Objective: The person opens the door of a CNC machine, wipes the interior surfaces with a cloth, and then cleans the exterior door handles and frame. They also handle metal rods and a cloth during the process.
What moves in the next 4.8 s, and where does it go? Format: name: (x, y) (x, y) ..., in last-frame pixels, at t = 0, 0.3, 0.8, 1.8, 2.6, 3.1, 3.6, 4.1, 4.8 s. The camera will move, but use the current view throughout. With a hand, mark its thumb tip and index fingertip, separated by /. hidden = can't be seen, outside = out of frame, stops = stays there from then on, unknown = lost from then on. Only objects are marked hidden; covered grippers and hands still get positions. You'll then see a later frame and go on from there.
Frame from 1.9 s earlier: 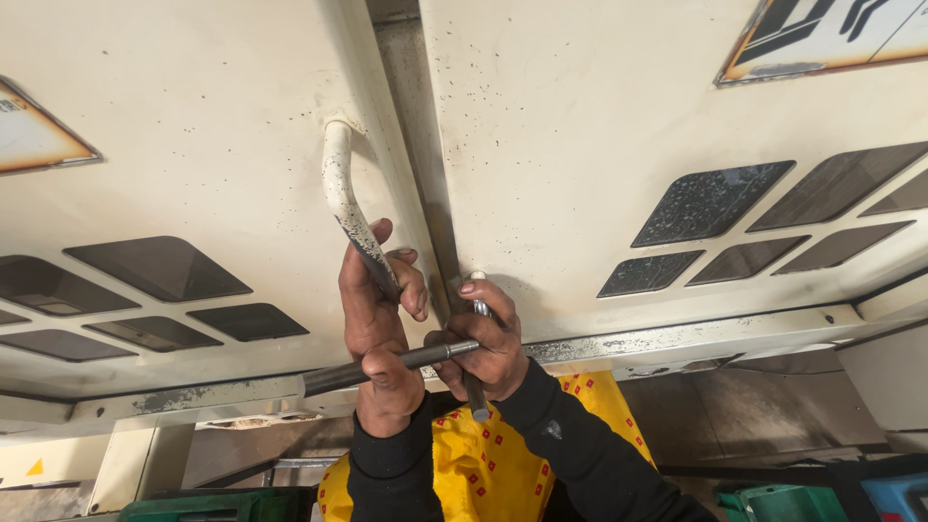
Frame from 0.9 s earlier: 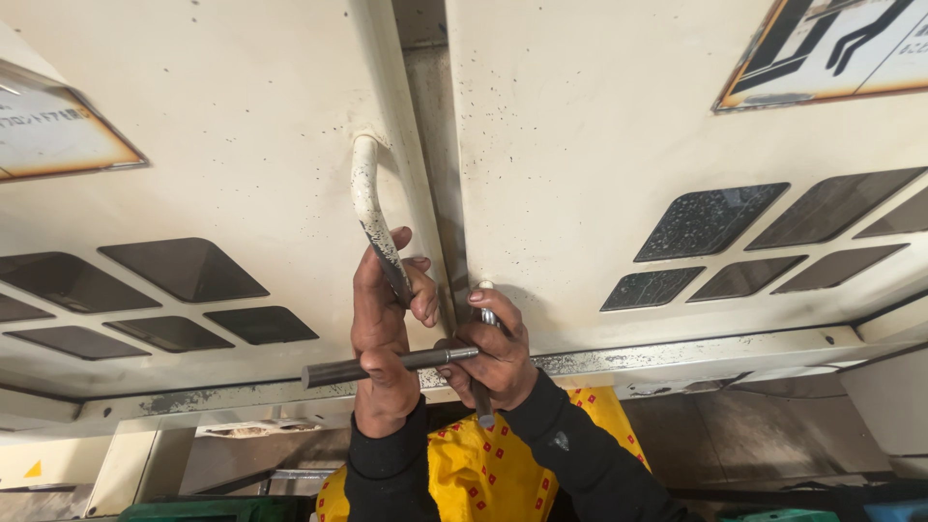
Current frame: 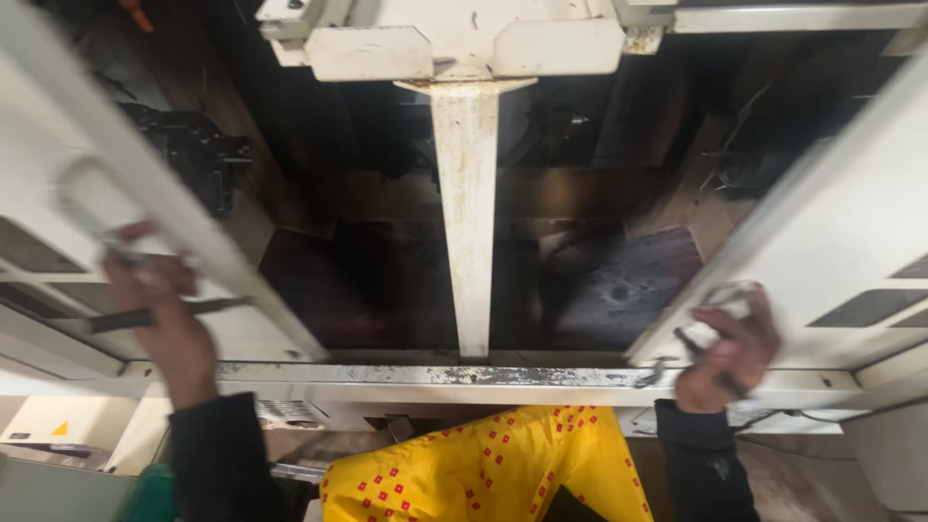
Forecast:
cream sliding machine door with long painted handle: (94, 232) (104, 286) outside stops
cream sliding machine door with short chrome handle: (826, 246) (888, 287) hidden hidden hidden hidden hidden hidden hidden
dark steel rod: (171, 312) (86, 294) (157, 377) (356, 295) (309, 358) (324, 363) (325, 363) (317, 363) (289, 342)
dark steel rod: (710, 365) (895, 367) (685, 356) (424, 344) (274, 163) (270, 161) (266, 160) (262, 158) hidden
shiny machined steel rod: hidden (231, 157) (231, 157) (352, 276) (299, 333) (310, 337) (309, 334) (304, 335) (281, 330)
left hand: (135, 269)/(152, 234) (32, 260)/(60, 258) (140, 328)/(143, 313) (337, 292)/(349, 268) (313, 348)/(307, 335) (322, 368)/(313, 335) (323, 370)/(314, 334) (319, 363)/(308, 336) (291, 346)/(293, 326)
right hand: (737, 343)/(714, 312) (920, 335)/(914, 315) unknown

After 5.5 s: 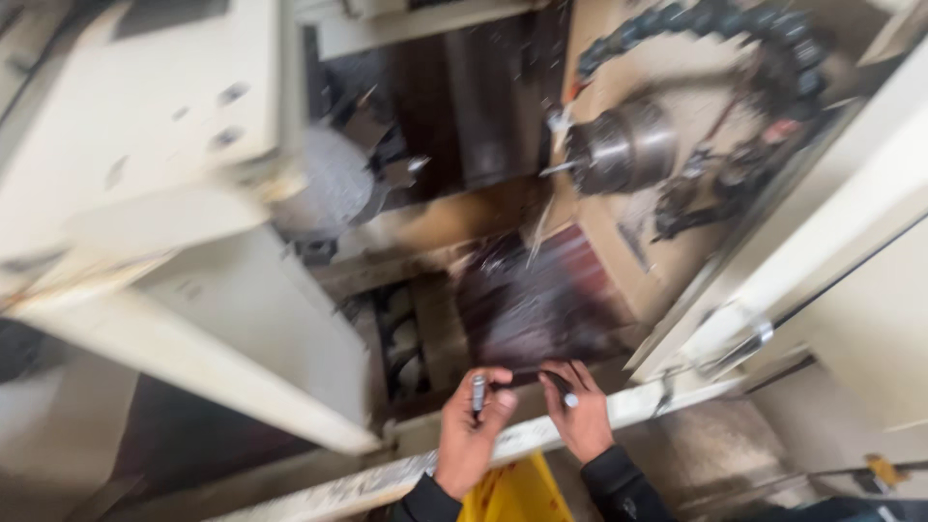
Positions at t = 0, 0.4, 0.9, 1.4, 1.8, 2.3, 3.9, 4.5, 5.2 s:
dark steel rod: (563, 389) (540, 384) (538, 392) (546, 378) (550, 357) (494, 205) hidden (560, 171) (560, 171)
shiny machined steel rod: (477, 396) (462, 313) (516, 199) (452, 271) (435, 403) (447, 415) (444, 434) (446, 422) (452, 435)
shiny machined steel rod: (558, 168) (558, 168) (553, 175) (466, 264) (434, 406) (441, 411) (434, 415) (437, 412) (444, 421)
left hand: (512, 396)/(507, 382) (464, 279)/(480, 285) (534, 186)/(526, 204) (441, 240)/(444, 237) (448, 399)/(450, 389) (447, 425)/(448, 398) (445, 441)/(443, 412) (445, 431)/(442, 406) (450, 449)/(442, 416)
right hand: (546, 384)/(546, 370) (537, 387)/(538, 376) (539, 395)/(540, 370) (544, 386)/(544, 383) (546, 368)/(545, 336) (508, 214)/(472, 203) (581, 190)/(556, 181) (514, 179)/(514, 181) (422, 161)/(423, 157)

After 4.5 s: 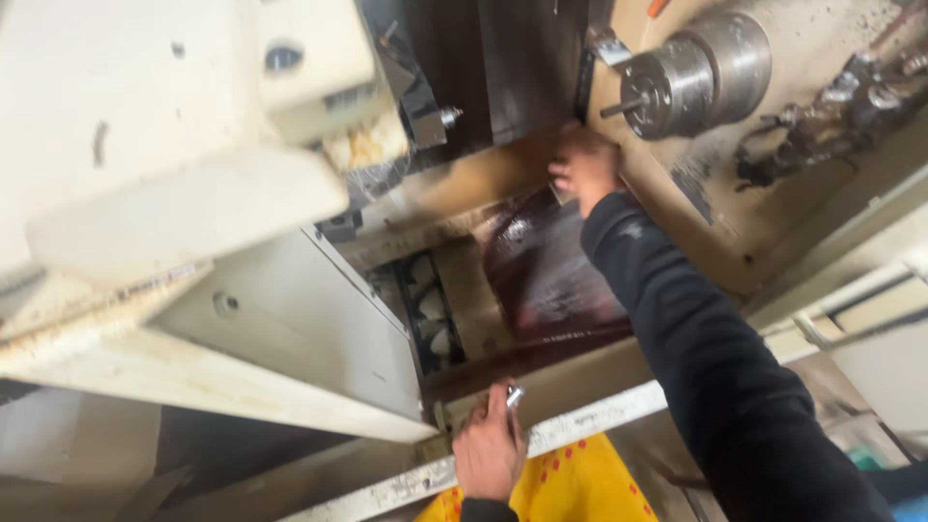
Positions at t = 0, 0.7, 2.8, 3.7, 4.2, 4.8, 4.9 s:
cream sliding machine door with short chrome handle: (863, 297) hidden (521, 357) (455, 416) (425, 365) (416, 369) (418, 371)
shiny machined steel rod: (510, 399) (514, 410) outside outside outside outside outside
shiny machined steel rod: (516, 396) (520, 411) outside outside outside outside outside
left hand: (511, 409)/(504, 383) (513, 425)/(501, 391) outside outside outside (24, 515)/(42, 491) (93, 495)/(106, 470)
right hand: (566, 123)/(562, 126) (455, 110)/(453, 106) (537, 323)/(544, 319) (449, 370)/(472, 331) (414, 388)/(425, 349) (408, 396)/(423, 356) (408, 397)/(424, 357)

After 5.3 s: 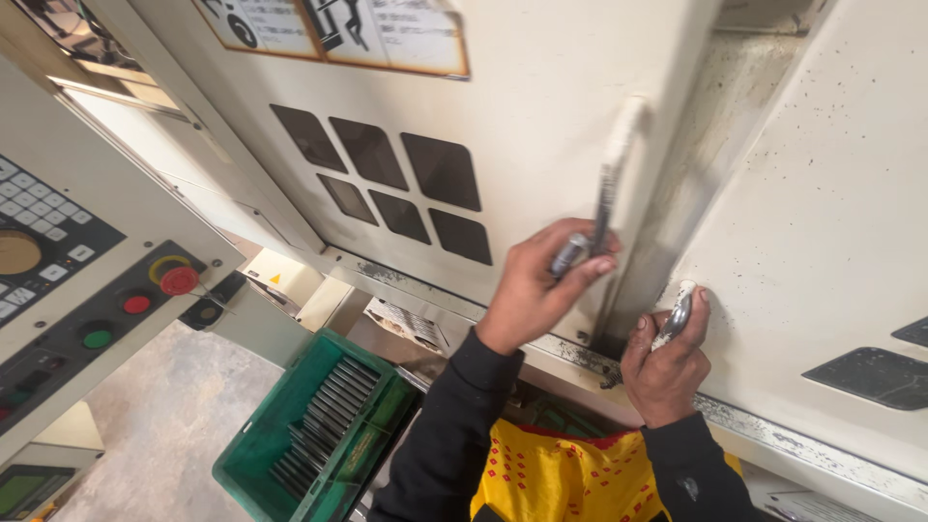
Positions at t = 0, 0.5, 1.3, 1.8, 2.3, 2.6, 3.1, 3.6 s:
cream sliding machine door with long painted handle: (450, 167) (483, 181) (485, 217) stops
cream sliding machine door with short chrome handle: (819, 261) (812, 272) (806, 290) stops
shiny machined steel rod: (564, 257) (599, 278) (565, 307) (550, 434) (558, 444) (566, 469) (576, 479) (564, 474)
shiny machined steel rod: (571, 254) (606, 275) (570, 304) (572, 437) (579, 445) (590, 469) (600, 478) (595, 487)
left hand: (609, 264)/(610, 243) (641, 280)/(643, 242) (597, 305)/(599, 274) (531, 412)/(547, 388) (549, 450)/(572, 429) (562, 477)/(587, 454) (574, 491)/(595, 457) (561, 476)/(578, 445)
right hand: (648, 317)/(703, 291) (637, 327)/(702, 292) (635, 417)/(622, 398) (576, 469)/(565, 470) (587, 495)/(567, 507) outside outside outside/(594, 511)

